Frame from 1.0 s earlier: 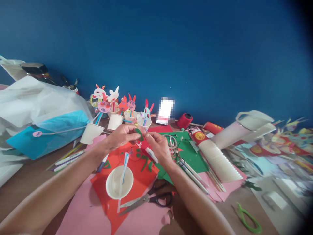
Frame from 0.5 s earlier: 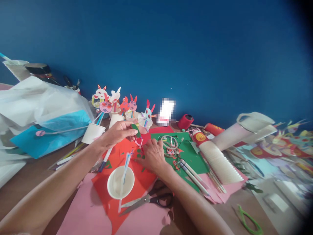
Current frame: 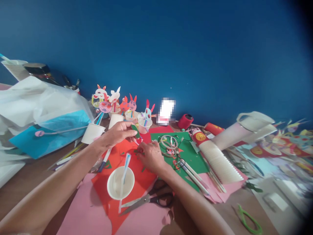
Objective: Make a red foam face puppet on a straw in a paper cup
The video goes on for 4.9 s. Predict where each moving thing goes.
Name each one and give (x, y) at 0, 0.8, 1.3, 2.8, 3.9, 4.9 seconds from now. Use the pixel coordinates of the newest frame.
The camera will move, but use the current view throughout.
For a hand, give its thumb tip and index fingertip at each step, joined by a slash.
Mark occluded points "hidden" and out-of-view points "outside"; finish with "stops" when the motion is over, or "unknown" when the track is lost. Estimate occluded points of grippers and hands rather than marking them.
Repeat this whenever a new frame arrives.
red foam face with green eyes: (134, 135) (143, 140) (144, 136) (143, 139) (143, 139) (146, 144)
green foam ear: (142, 153) (154, 143) (157, 128) (153, 130) (153, 131) (156, 135)
left hand: (138, 133)/(140, 132) (142, 138)/(139, 139) (142, 130)/(142, 129) (144, 131)/(141, 133) (143, 133)/(141, 133) (148, 139)/(145, 137)
right hand: (140, 153)/(139, 150) (147, 143)/(147, 135) (152, 134)/(154, 139) (150, 136)/(153, 142) (149, 136)/(154, 143) (149, 138)/(149, 140)

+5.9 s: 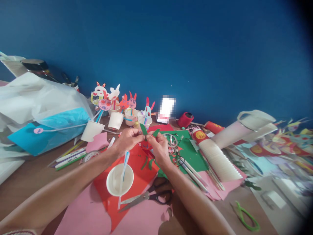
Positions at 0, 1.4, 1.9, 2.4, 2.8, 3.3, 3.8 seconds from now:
left hand: (147, 138)/(144, 140) (145, 135)/(143, 138) (147, 136)/(144, 137) (146, 137)/(145, 139) (147, 138)/(144, 140) (145, 135)/(144, 137) (143, 133)/(142, 135)

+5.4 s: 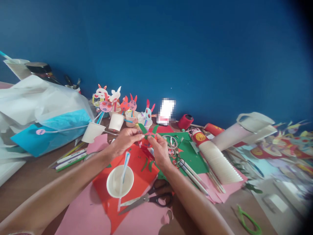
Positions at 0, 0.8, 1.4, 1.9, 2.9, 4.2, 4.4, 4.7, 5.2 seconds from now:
red foam face with green eyes: (145, 140) (146, 134) (145, 132) (152, 127) (158, 124) (150, 128) (150, 128) (147, 130) (142, 134)
green foam ear: (155, 129) (152, 124) (151, 123) (159, 119) (168, 116) (161, 120) (162, 120) (159, 121) (150, 127)
white paper cup with blue straw: (120, 181) (120, 181) (120, 181) (120, 181) (132, 167) (135, 165) (133, 166) (128, 165) (128, 165)
left hand: (146, 136)/(146, 136) (141, 133)/(140, 135) (141, 132)/(139, 134) (139, 129)/(142, 130) (136, 147)/(135, 148) (143, 144)/(143, 139) (141, 142)/(141, 139) (138, 135)/(140, 134) (140, 139)/(142, 135)
right hand: (150, 136)/(148, 138) (157, 132)/(153, 135) (153, 134)/(152, 135) (158, 131)/(157, 132) (165, 128)/(164, 129) (156, 132)/(156, 133) (156, 132)/(156, 133) (154, 135)/(153, 136) (148, 140)/(148, 141)

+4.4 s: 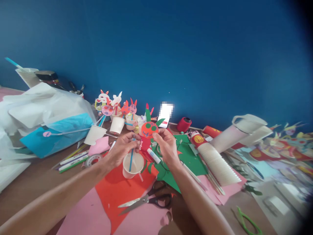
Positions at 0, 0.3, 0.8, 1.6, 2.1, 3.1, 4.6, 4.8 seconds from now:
red foam face with green eyes: (149, 130) (146, 131) (141, 136) (129, 127) (129, 126) (126, 124) (132, 129) (137, 134)
green foam ear: (160, 122) (157, 123) (149, 128) (131, 114) (130, 114) (125, 109) (137, 116) (145, 121)
left hand: (141, 143)/(141, 140) (138, 136)/(140, 136) (140, 140)/(142, 136) (129, 132)/(129, 132) (129, 131)/(129, 132) (126, 129)/(127, 129) (131, 133)/(135, 128) (137, 137)/(141, 130)
right hand: (155, 133)/(155, 134) (153, 136)/(152, 137) (147, 141)/(147, 142) (162, 141)/(161, 142) (155, 145)/(155, 143) (157, 142)/(156, 140) (158, 134)/(154, 134) (156, 142)/(154, 140)

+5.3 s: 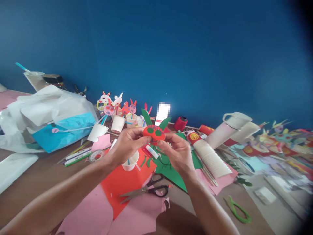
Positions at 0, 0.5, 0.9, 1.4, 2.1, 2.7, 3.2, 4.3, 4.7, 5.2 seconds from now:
red foam face with green eyes: (154, 134) (184, 135) (188, 133) (179, 133) (171, 134) stops
green foam ear: (164, 123) (189, 129) hidden hidden hidden hidden hidden hidden hidden hidden
thin roll of double-sided tape: (162, 143) (162, 143) (162, 143) (162, 143) (162, 143) (160, 140) (146, 136) (145, 141) (145, 143) (135, 149)
left hand: (153, 137)/(156, 135) (144, 153)/(146, 154) (125, 143)/(127, 145) (120, 140)/(122, 142) (119, 138)/(121, 138) (120, 139)/(122, 139) (140, 148)/(145, 146) (134, 134)/(137, 137) (134, 134)/(137, 137) (139, 140)/(144, 144)
right hand: (159, 141)/(157, 140) (188, 138)/(187, 139) (185, 136)/(185, 136) (181, 137)/(181, 137) (166, 140)/(165, 142) (164, 142)/(163, 143) (151, 147)/(149, 149) (154, 150)/(153, 152) (154, 153)/(152, 147) (143, 149)/(140, 151)

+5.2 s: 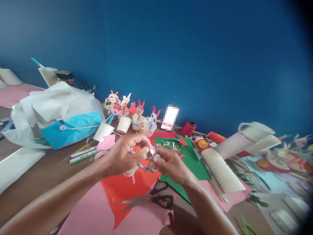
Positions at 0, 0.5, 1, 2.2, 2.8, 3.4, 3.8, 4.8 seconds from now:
white paper cup with blue straw: (131, 171) (131, 171) (131, 165) (131, 180) (128, 179) (123, 175) (117, 173) (116, 171)
thin roll of double-sided tape: (148, 163) (156, 159) (165, 158) (164, 171) (162, 171) (153, 167) (154, 174) (150, 176)
left hand: (149, 148)/(153, 152) (133, 130)/(138, 131) (135, 146)/(139, 145) (147, 159)/(146, 157) (145, 157)/(145, 158) (143, 154)/(144, 154) (139, 151)/(139, 152) (139, 155)/(140, 157)
right hand: (152, 157)/(148, 158) (161, 150)/(161, 154) (162, 146)/(161, 147) (156, 159)/(155, 162) (154, 160)/(152, 160) (152, 157)/(149, 158) (153, 164)/(147, 155) (152, 172)/(143, 159)

